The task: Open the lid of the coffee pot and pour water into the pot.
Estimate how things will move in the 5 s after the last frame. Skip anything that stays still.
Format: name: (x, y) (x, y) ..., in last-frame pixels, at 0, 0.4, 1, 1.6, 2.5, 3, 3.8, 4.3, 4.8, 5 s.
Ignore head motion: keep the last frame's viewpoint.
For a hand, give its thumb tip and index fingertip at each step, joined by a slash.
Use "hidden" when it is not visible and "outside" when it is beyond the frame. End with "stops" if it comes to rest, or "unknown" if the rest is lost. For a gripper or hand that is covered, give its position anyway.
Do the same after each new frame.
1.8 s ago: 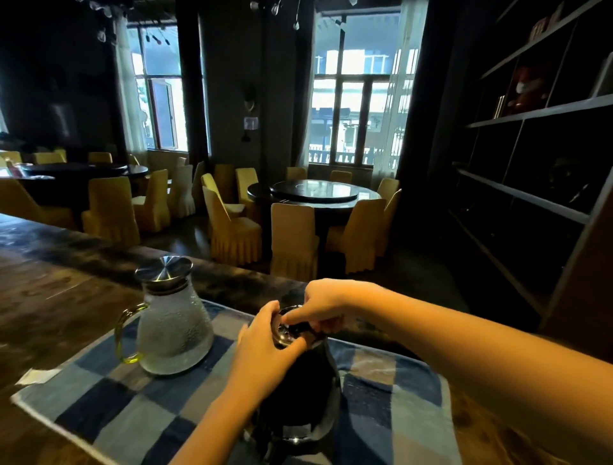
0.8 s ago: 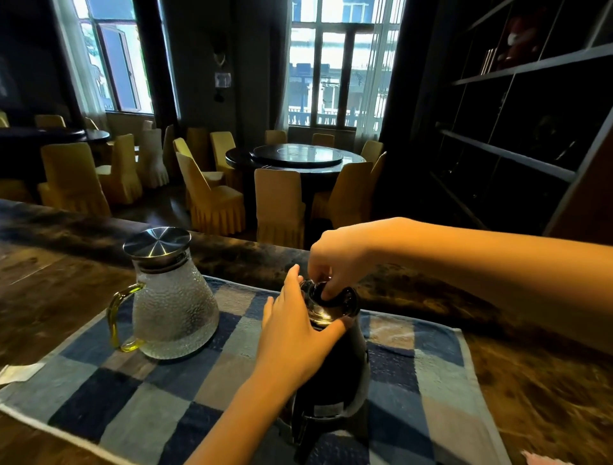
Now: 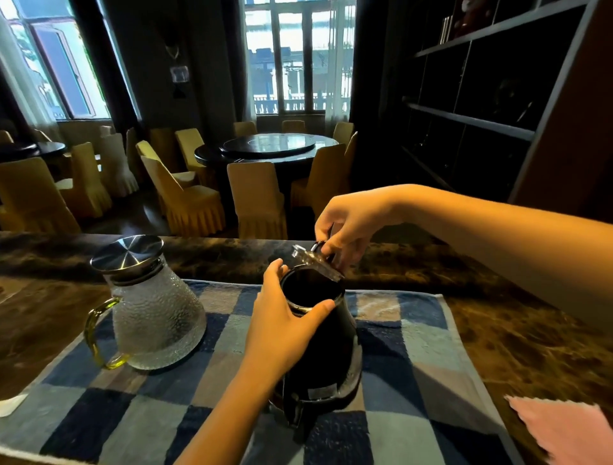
shiny metal coffee pot lid: (318, 261) (389, 269) (444, 315) stops
textured glass pitcher with yellow handle: (150, 308) (150, 308) (150, 308) (150, 308) (150, 308) (150, 308) (149, 308) (180, 311) (184, 212) (226, 182)
left hand: (335, 302)/(286, 252) (333, 302)/(288, 253) (332, 302)/(282, 259) (332, 300)/(278, 262) (260, 298)/(206, 256) (85, 322)/(57, 281) (113, 323)/(130, 294) (148, 325)/(159, 292) (141, 235)/(144, 193) (188, 209)/(181, 166)
right hand: (325, 248)/(329, 251) (395, 258)/(400, 260) (440, 307)/(446, 302) (436, 313)/(433, 298) (266, 273)/(266, 237) (151, 299)/(181, 272) (109, 314)/(105, 349) (169, 268)/(173, 283) (175, 143)/(186, 168) (202, 85)/(221, 117)

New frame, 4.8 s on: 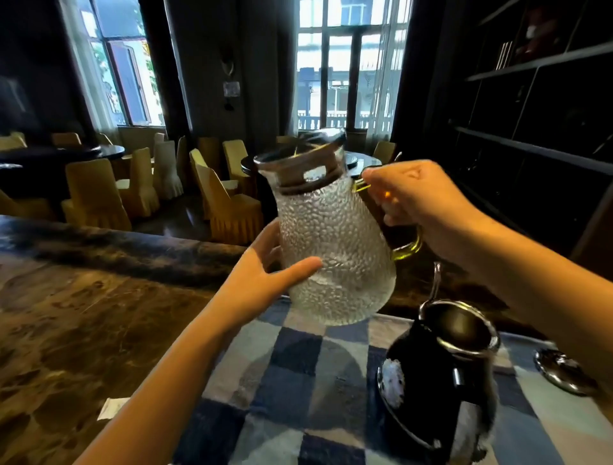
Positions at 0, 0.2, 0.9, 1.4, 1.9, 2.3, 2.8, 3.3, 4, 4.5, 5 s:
textured glass pitcher with yellow handle: (330, 235) (391, 210) outside (578, 298) (561, 301) (561, 296) (564, 298) (562, 295) (568, 293) (568, 313) outside
left hand: (323, 261)/(304, 215) (403, 243)/(357, 193) outside/(604, 283) outside/(585, 294) outside/(548, 286) outside/(518, 278) outside/(529, 285) outside/(515, 286) outside/(527, 282) outside/(555, 294) outside
right hand: (359, 170)/(376, 197) (422, 119)/(447, 153) outside/(611, 224) (530, 228)/(553, 221) (495, 242)/(523, 231) (484, 241)/(514, 228) (490, 246)/(520, 233) (486, 242)/(515, 229) (488, 239)/(520, 227) (526, 239)/(554, 234) outside

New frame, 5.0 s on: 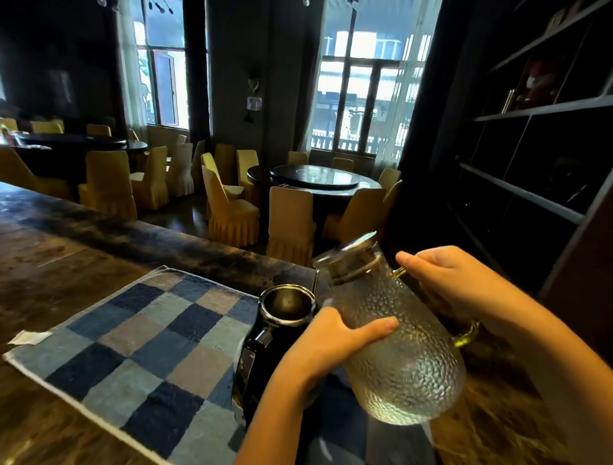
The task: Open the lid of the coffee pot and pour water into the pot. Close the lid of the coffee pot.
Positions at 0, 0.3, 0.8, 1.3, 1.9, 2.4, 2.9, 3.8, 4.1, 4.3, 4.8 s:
shiny metal coffee pot lid: (416, 376) (416, 376) (416, 376) (416, 376) (416, 376) (416, 376) (416, 376) (416, 376) (416, 376) (416, 376) (403, 358)
textured glass pitcher with yellow handle: (391, 336) (344, 282) (194, 229) (167, 249) (158, 275) stops
left hand: (395, 323)/(382, 298) (345, 277)/(330, 242) (180, 186)/(200, 194) (153, 252)/(170, 230) (136, 285)/(157, 255) (135, 281)/(152, 258) (141, 253)/(130, 199) (322, 320)/(302, 247) (322, 323)/(294, 260) (317, 317)/(279, 262) (317, 316)/(274, 271)
right hand: (390, 252)/(417, 284) (377, 194)/(397, 236) (201, 164)/(196, 175) (153, 218)/(134, 231) (118, 270)/(100, 287) (113, 270)/(116, 295) (169, 259)/(184, 228) (333, 296)/(350, 252) (367, 323)/(379, 277) (397, 347)/(407, 325) (395, 341)/(407, 354)

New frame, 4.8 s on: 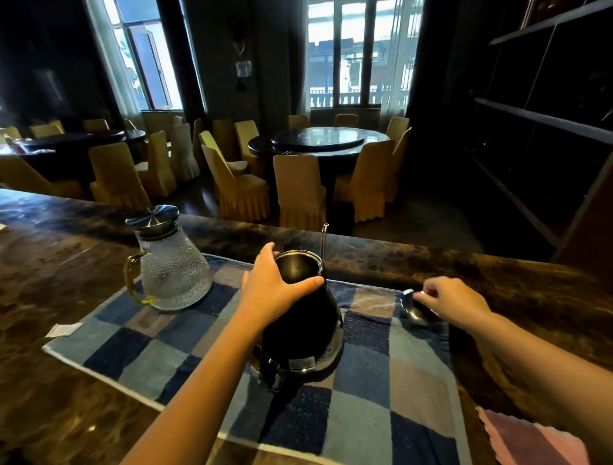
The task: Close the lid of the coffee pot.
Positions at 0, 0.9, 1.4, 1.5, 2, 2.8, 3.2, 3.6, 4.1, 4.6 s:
shiny metal coffee pot lid: (420, 308) (298, 271) (298, 272) (298, 271) (299, 270) (297, 270) (297, 269) stops
pink cloth: (532, 439) (532, 439) (532, 439) (532, 439) (532, 439) (532, 439) (532, 439) (532, 439) outside (521, 395)
right hand: (411, 293)/(424, 304) (277, 256)/(291, 254) (274, 259)/(292, 267) (274, 258)/(291, 262) (278, 248)/(285, 254) (276, 269)/(289, 264) (275, 267)/(286, 264) (334, 266)/(331, 266) (522, 457)/(507, 403) (505, 374)/(486, 369)

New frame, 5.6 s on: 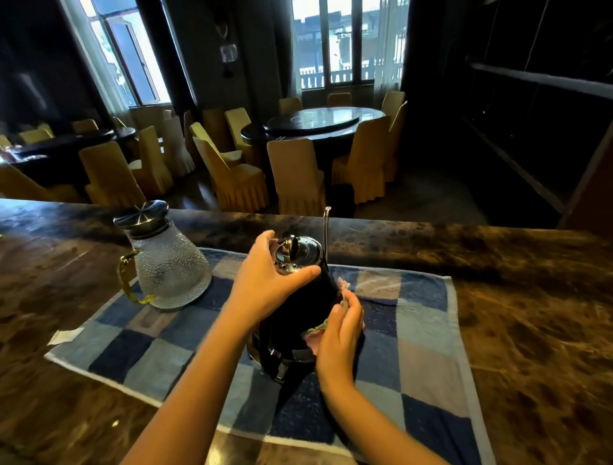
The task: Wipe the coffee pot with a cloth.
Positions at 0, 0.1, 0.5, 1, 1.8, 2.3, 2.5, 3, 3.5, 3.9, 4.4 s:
pink cloth: (324, 324) (320, 306) (315, 304) (300, 272) (337, 291) (334, 297) (325, 240) (326, 253) (324, 252) (342, 294) (338, 285)
left hand: (317, 269)/(274, 224) (320, 271)/(276, 224) (316, 273)/(297, 235) (308, 267)/(297, 243) (307, 263)/(290, 228) (304, 261)/(284, 228) (304, 261)/(287, 227) (309, 261)/(295, 230) (304, 263)/(292, 232) (305, 262)/(287, 229) (304, 261)/(283, 226)
right hand: (340, 304)/(340, 286) (327, 286)/(324, 261) (328, 292)/(331, 265) (295, 287)/(314, 251) (338, 293)/(334, 282) (327, 309)/(338, 282) (321, 226)/(299, 229) (316, 237)/(299, 223) (309, 239)/(300, 224) (338, 293)/(336, 272) (339, 285)/(327, 279)

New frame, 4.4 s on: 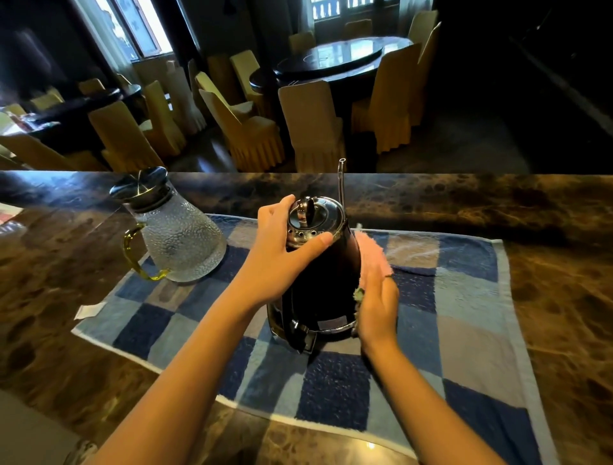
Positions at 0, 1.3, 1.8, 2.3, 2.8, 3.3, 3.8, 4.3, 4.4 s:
pink cloth: (371, 268) (354, 234) (333, 234) (347, 231) (337, 224) (350, 139) (224, 156) (225, 224) (252, 246)
left hand: (326, 235)/(299, 191) (332, 236)/(297, 190) (319, 227)/(308, 193) (321, 228)/(293, 187) (311, 220)/(291, 185) (280, 185)/(270, 162) (206, 160)/(244, 146) (220, 199)/(250, 210) (254, 216)/(278, 232)
right hand: (369, 260)/(353, 250) (349, 209)/(326, 219) (332, 202)/(311, 189) (348, 195)/(322, 198) (327, 206)/(317, 188) (365, 114)/(331, 128) (214, 120)/(200, 125) (267, 160)/(267, 162) (277, 192)/(282, 190)

